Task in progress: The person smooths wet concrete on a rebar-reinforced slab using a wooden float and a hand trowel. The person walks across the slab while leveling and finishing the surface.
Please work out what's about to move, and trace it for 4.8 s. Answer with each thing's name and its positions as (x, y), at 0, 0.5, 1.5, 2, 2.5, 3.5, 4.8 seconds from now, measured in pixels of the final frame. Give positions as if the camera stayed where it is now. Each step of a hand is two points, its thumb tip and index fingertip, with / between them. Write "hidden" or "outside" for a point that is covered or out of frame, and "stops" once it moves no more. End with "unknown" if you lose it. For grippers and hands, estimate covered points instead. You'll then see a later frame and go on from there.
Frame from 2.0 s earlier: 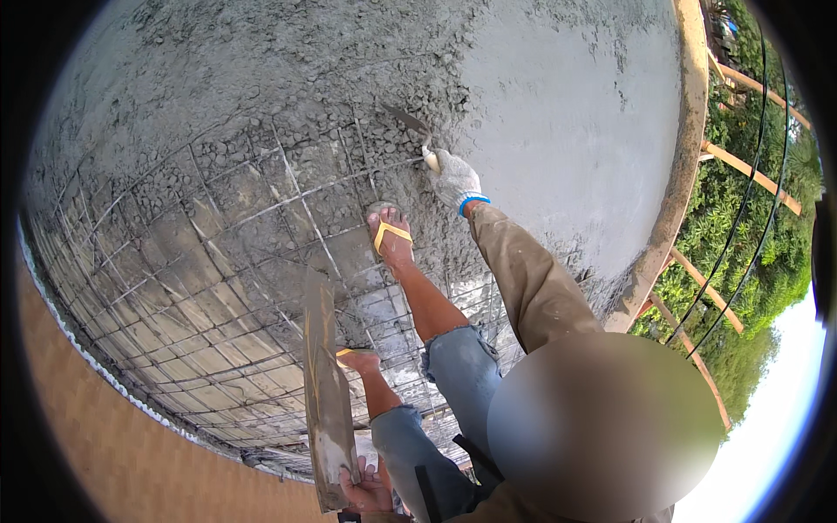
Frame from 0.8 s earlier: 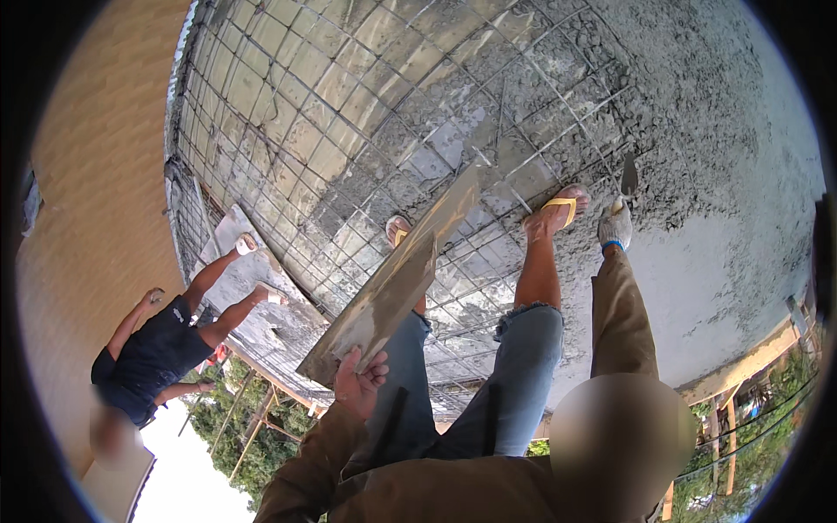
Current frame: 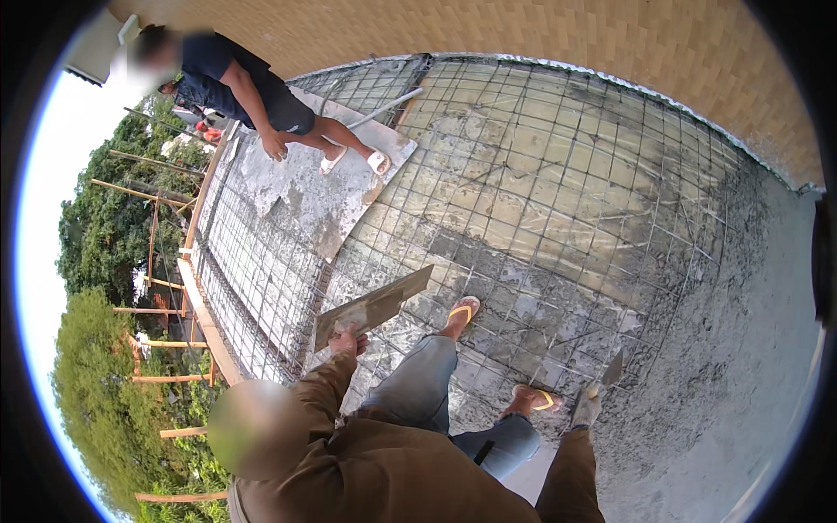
long wooden float: (374, 307) (351, 325) (464, 204) (558, 142) (570, 154) stops
pointed hand trowel: (609, 374) (622, 435) (577, 393) (636, 249) (619, 252) (580, 185) (580, 185)
left hand: (354, 320)/(354, 328) (340, 327)/(349, 335) (436, 215)/(447, 222) (540, 154)/(550, 158) (528, 208)/(534, 227) (431, 347)/(422, 343) (411, 293)/(407, 295)
right hand: (582, 388)/(586, 394) (595, 442)/(591, 452) (556, 415)/(564, 427) (630, 286)/(634, 297) (611, 279)/(614, 289) (613, 304)/(623, 312) (606, 277)/(611, 277)

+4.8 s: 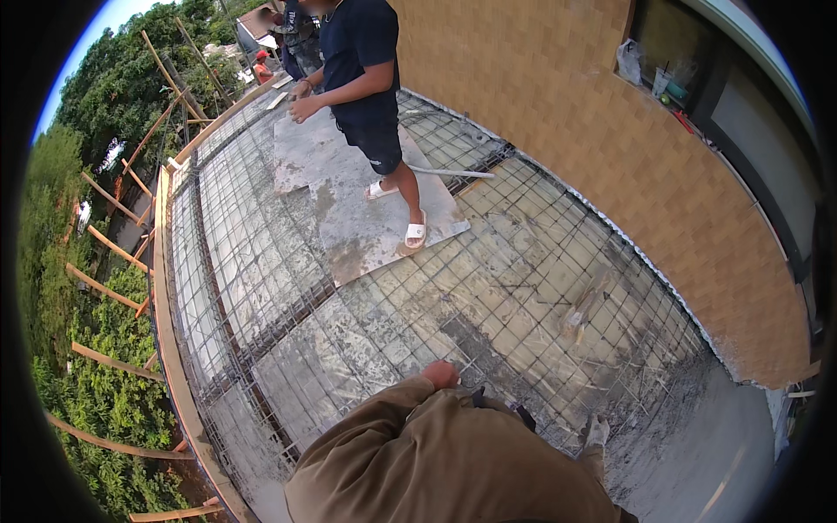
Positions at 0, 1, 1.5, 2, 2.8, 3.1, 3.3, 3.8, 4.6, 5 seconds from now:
left hand: (456, 379)/(448, 377) (402, 333)/(402, 335) (464, 335)/(465, 334) (471, 341)/(472, 340) (441, 345)/(438, 345) (436, 349)/(432, 348) (445, 356)/(439, 353) (447, 384)/(443, 376) (314, 271)/(311, 271) (323, 176)/(310, 174)
right hand: (594, 414)/(594, 414) (519, 471)/(520, 479) (453, 485)/(444, 490) (466, 489)/(458, 493) (491, 481)/(485, 488) (492, 479)/(488, 484) (504, 471)/(501, 476) (555, 462)/(560, 464) (546, 441)/(546, 444) (512, 431)/(516, 434)

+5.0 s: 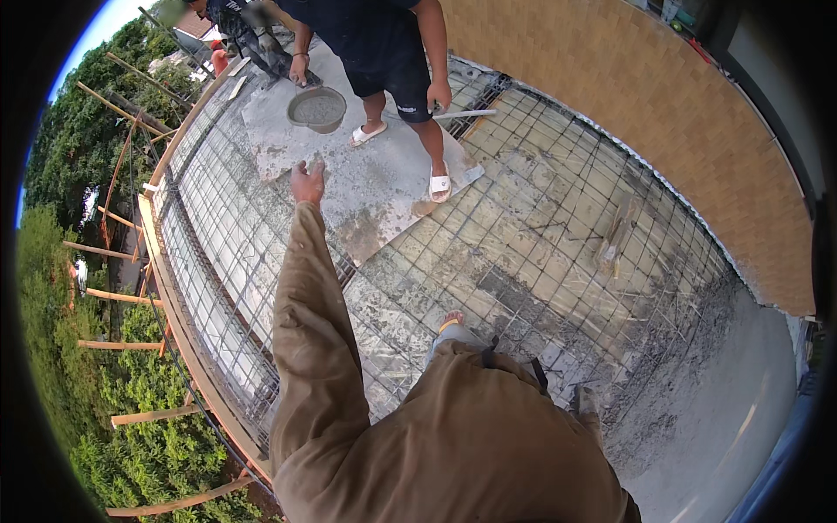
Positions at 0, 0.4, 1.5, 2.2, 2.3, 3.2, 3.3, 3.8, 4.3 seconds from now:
cement-coated bucket: (316, 110) (410, 208) (630, 424) (570, 338) (503, 312) (381, 320) (381, 320) (381, 320) hidden
cement-coated bucket: hidden hidden hidden hidden hidden (404, 175) (427, 200) (521, 287) (554, 410)
left hand: (320, 159)/(302, 161) (372, 148)/(369, 164) (646, 411)/(641, 406) (567, 355)/(560, 353) (512, 333)/(504, 331) (378, 173)/(362, 175) (386, 161)/(389, 167) (504, 250)/(512, 258) (597, 413)/(587, 404)
right hand: (576, 386)/(579, 387) (548, 403)/(552, 407) (612, 447)/(612, 432) (614, 433)/(612, 433) (592, 431)/(590, 433) (542, 376)/(548, 374) (539, 380)/(546, 379) (521, 343)/(517, 345) (543, 403)/(537, 388)

